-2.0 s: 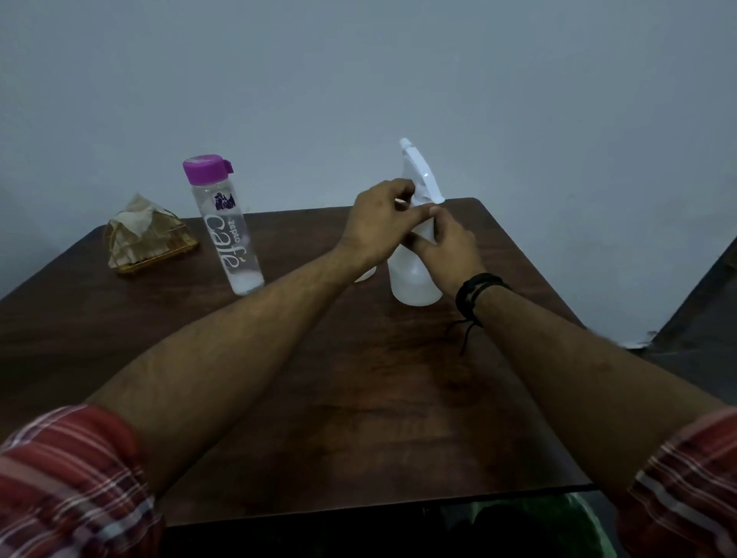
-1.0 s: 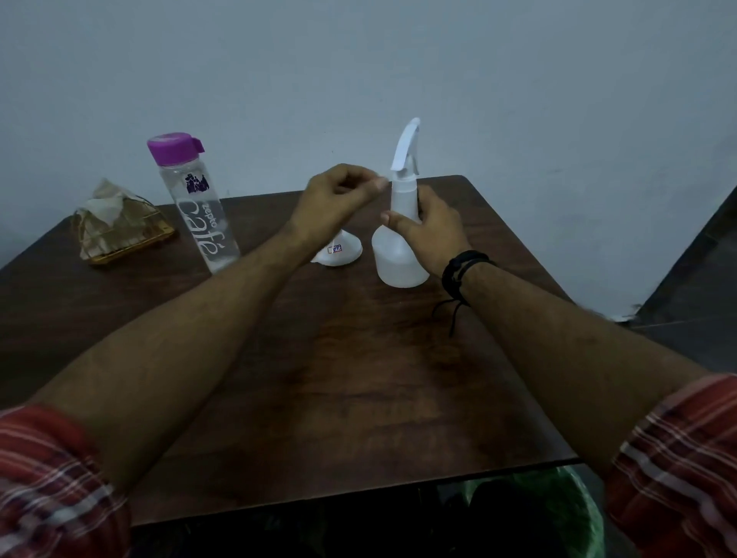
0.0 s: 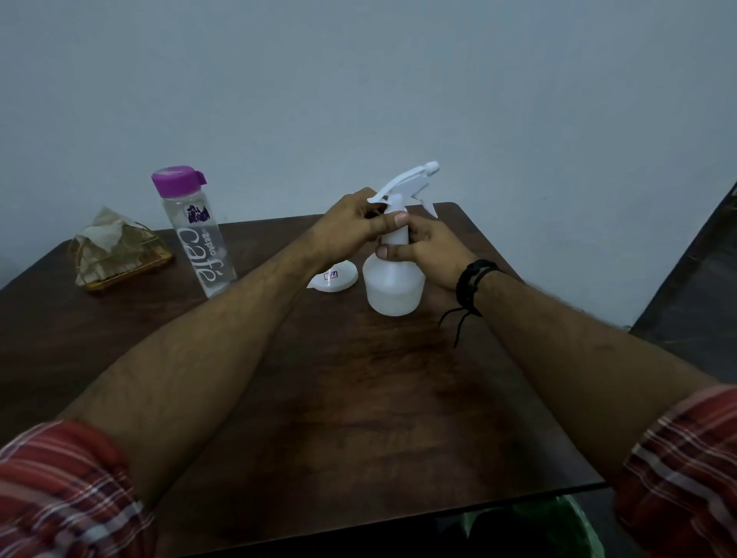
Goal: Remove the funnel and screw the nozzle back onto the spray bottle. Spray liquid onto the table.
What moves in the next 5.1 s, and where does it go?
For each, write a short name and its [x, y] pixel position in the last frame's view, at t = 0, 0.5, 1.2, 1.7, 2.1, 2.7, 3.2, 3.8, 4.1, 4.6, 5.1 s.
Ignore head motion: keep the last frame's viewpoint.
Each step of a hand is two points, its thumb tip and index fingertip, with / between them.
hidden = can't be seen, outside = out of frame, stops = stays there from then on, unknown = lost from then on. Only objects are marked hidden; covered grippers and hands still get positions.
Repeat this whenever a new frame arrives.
translucent spray bottle: [394, 282] [390, 284] [387, 312] [397, 325] [496, 339] [498, 322] [504, 317] [495, 320] [496, 319] [487, 304] [400, 266]
white trigger spray nozzle: [405, 188] [399, 188] [388, 209] [388, 215] [370, 303] [367, 306] [371, 302] [366, 301] [366, 299] [367, 261] [398, 176]
left hand: [407, 216]/[393, 218] [403, 215]/[390, 220] [402, 238]/[385, 254] [277, 335]/[268, 321] [279, 341]/[266, 317] stops
right hand: [381, 253]/[379, 230] [377, 261]/[368, 240] [364, 254]/[382, 202] [354, 236]/[365, 224] [392, 333]/[381, 342] [385, 343]/[399, 336] [395, 341]/[410, 333] [389, 336]/[397, 327] [388, 336]/[397, 326] [376, 308]/[376, 285] [364, 189]/[403, 210]

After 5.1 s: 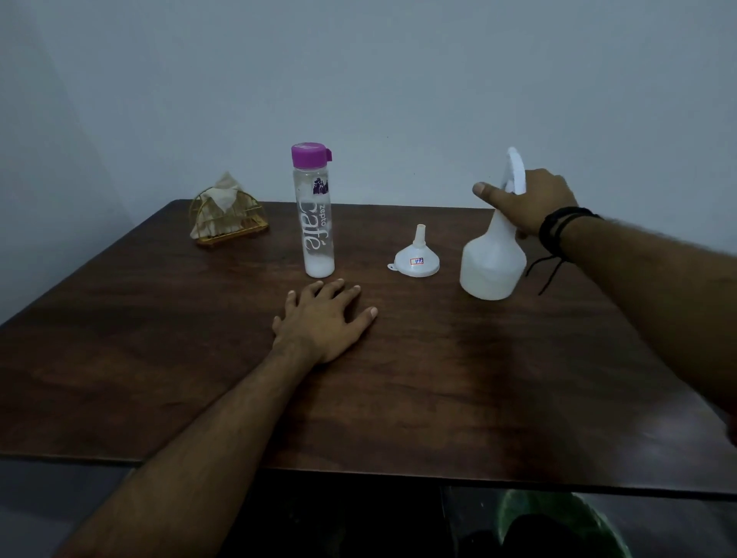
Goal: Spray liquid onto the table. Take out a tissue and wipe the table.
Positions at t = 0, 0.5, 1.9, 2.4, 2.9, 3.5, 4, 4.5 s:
translucent spray bottle: [493, 261] [485, 241] stops
white paper tissue: [223, 191] [223, 191] [223, 191] [223, 191] [228, 188] [211, 159] [173, 112] [223, 245]
left hand: [376, 307]/[356, 286] [375, 308]/[357, 287] [267, 259]/[261, 256] [220, 184]/[212, 174] [223, 169]/[216, 172] [196, 116]/[189, 121] [153, 52]/[148, 61] [263, 203]/[269, 206]
right hand: [476, 183]/[508, 208] [480, 206]/[505, 184] [325, 331]/[329, 296] [324, 324]/[321, 293] [327, 330]/[324, 296] [329, 330]/[325, 295] [330, 328]/[327, 295] [280, 270]/[294, 203]

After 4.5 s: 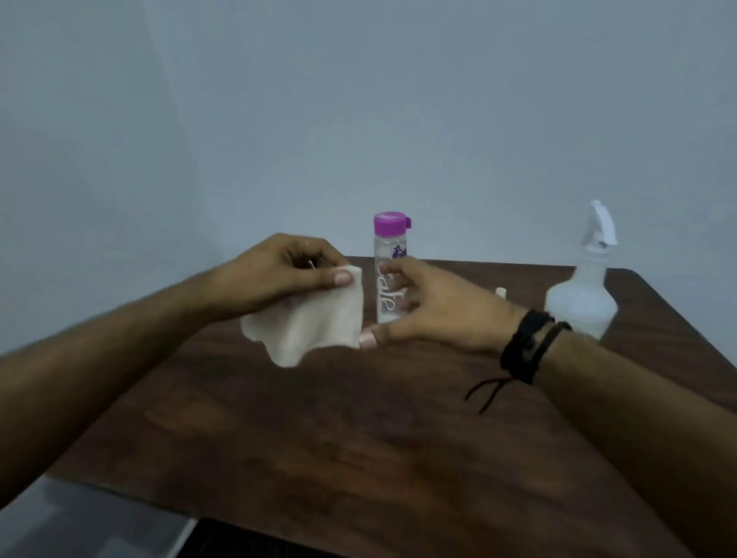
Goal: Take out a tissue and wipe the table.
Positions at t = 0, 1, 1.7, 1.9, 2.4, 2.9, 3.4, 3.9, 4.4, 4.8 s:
white paper tissue: [309, 318] [526, 410] [537, 411] [515, 403] [525, 366] [559, 382] [470, 421] [403, 390] [439, 356] [476, 406]
left hand: [345, 276]/[350, 277] [466, 388]/[458, 378] [415, 348]/[395, 345] [400, 330]/[362, 303] [414, 314]/[391, 300] [418, 317]/[392, 303] [418, 322]/[393, 307] [419, 325]/[392, 314] [422, 325]/[403, 306] [420, 326]/[400, 305]
right hand: [359, 343]/[372, 272] [565, 361]/[567, 364] [570, 394]/[561, 377] [500, 419]/[498, 390] [505, 377]/[509, 354] [558, 384]/[548, 369] [470, 440]/[463, 405] [376, 421]/[375, 395] [409, 378]/[414, 353] [475, 423]/[472, 385]

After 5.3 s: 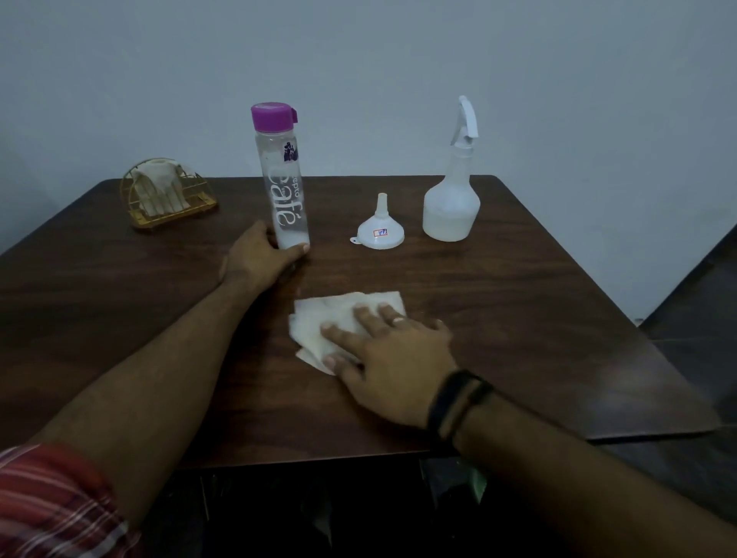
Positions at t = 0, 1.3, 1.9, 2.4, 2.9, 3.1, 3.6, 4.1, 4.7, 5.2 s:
white paper tissue: [341, 326] [365, 297] [328, 284] [385, 272] [420, 298] [445, 259] [492, 272] [419, 316] [350, 335] [342, 305]
left hand: [310, 244]/[280, 236] [304, 251]/[259, 237] [272, 258]/[272, 256] stops
right hand: [330, 355]/[326, 318] [349, 324]/[347, 295] [301, 321]/[304, 291] [364, 282]/[374, 264] [415, 310]/[415, 288] [428, 267]/[430, 258] [485, 279]/[486, 263] [421, 334]/[411, 299] [345, 357]/[341, 320] [335, 330]/[332, 306]

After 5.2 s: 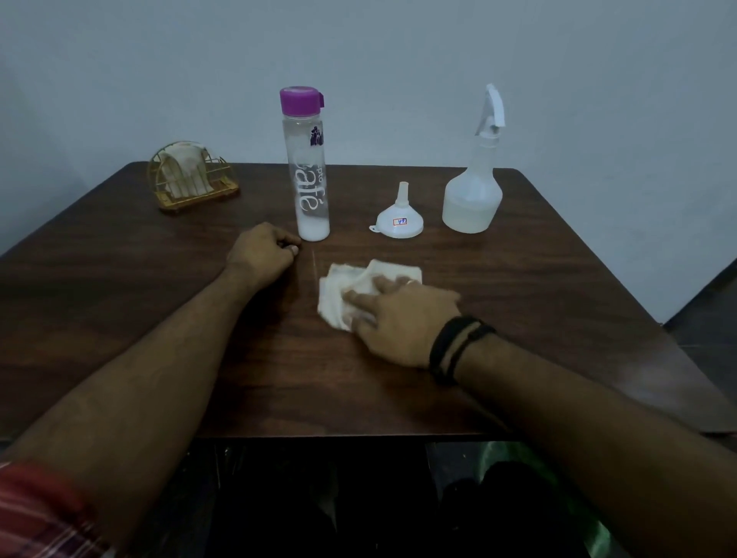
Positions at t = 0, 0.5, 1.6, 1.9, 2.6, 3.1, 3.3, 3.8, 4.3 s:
white paper tissue: [362, 290] [386, 257] [449, 251] [383, 318] [391, 304] [533, 422] [637, 484] [641, 522] [577, 491]
left hand: [293, 243]/[297, 238] [293, 244]/[296, 237] [294, 242]/[298, 237] [292, 243]/[296, 238] [326, 261]/[324, 259] [517, 388]/[502, 383] [619, 460]/[608, 454] [635, 498]/[617, 484] [580, 460]/[568, 456]
right hand: [354, 313]/[350, 291] [365, 283]/[367, 262] [428, 264]/[434, 247] [388, 341]/[377, 306] [406, 322]/[396, 316] [551, 433]/[540, 428] [643, 497]/[640, 482] [657, 527]/[636, 498] [588, 501]/[583, 493]

